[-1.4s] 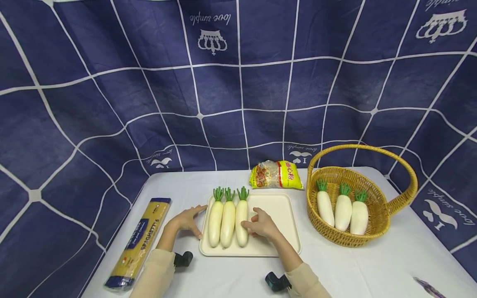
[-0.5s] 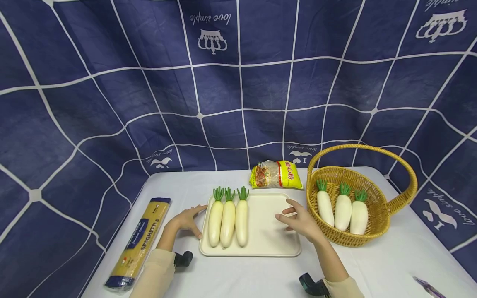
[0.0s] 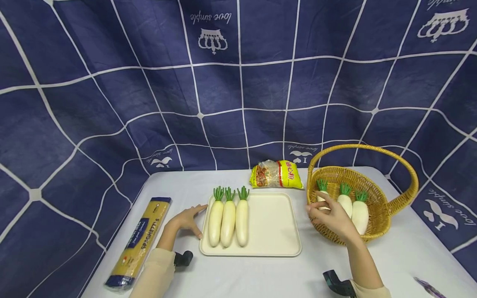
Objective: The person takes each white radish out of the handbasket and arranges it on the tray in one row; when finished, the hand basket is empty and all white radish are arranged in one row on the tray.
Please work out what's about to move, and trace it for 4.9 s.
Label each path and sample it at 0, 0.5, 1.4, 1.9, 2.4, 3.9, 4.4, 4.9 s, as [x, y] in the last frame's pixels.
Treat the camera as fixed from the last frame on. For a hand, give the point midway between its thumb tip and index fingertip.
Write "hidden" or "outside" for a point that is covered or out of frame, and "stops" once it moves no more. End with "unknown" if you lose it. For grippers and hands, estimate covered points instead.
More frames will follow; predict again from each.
white radish with green top: [360, 217] [360, 217] [360, 217] [360, 217] [359, 218] [355, 207] [346, 206] [335, 209]
right hand: [311, 201] [341, 195] [356, 198] [363, 204] [364, 210] [360, 199] [351, 195] [339, 199]

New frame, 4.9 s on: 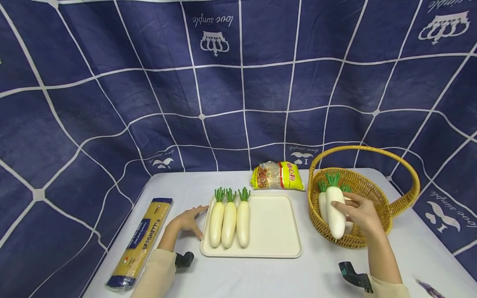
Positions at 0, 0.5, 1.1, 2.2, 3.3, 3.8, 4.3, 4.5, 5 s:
white radish with green top: [336, 210] [326, 214] [315, 216] [295, 213] [277, 212] [270, 213] [264, 215] [263, 217] [260, 219]
right hand: [340, 200] [329, 203] [316, 204] [294, 200] [276, 200] [268, 202] [262, 205] [260, 207] [258, 210]

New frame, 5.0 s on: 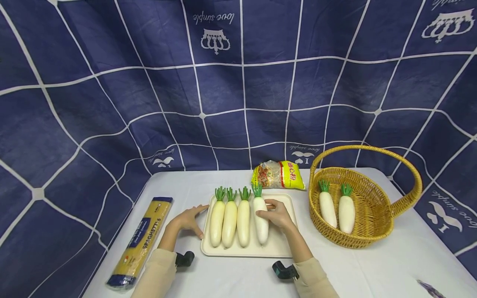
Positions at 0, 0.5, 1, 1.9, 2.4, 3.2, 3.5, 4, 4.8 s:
right hand: [258, 210] [258, 211] [257, 210] [263, 212] [276, 210] [323, 199] [338, 197] [346, 200] [350, 207]

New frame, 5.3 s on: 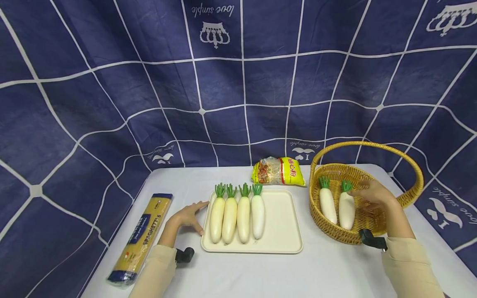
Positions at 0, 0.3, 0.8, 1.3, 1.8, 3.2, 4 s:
white radish with green top: [347, 209] [347, 209] [347, 209] [346, 209] [348, 204] [323, 211] [298, 224]
right hand: [356, 189] [358, 184] [352, 196] [346, 199] [351, 190] [324, 190] [295, 202]

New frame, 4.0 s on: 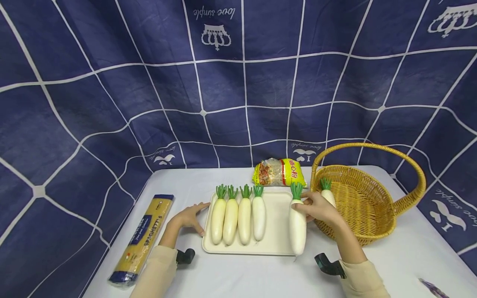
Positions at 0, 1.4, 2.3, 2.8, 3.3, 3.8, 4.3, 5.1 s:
white radish with green top: [298, 225] [278, 227] [272, 226] stops
right hand: [296, 203] [274, 208] [268, 211] [272, 209] [283, 196] [313, 182] [331, 176] [331, 190]

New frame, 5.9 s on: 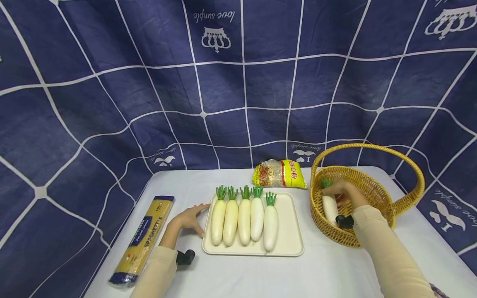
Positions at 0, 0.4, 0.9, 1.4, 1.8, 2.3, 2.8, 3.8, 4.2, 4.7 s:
white radish with green top: [329, 207] [331, 203] [336, 202] [336, 206] [332, 212] [323, 223] [308, 230] [283, 231] stops
right hand: [328, 195] [329, 191] [334, 185] [334, 188] [331, 190] [320, 198] [306, 205] [277, 209] [277, 210] [283, 210]

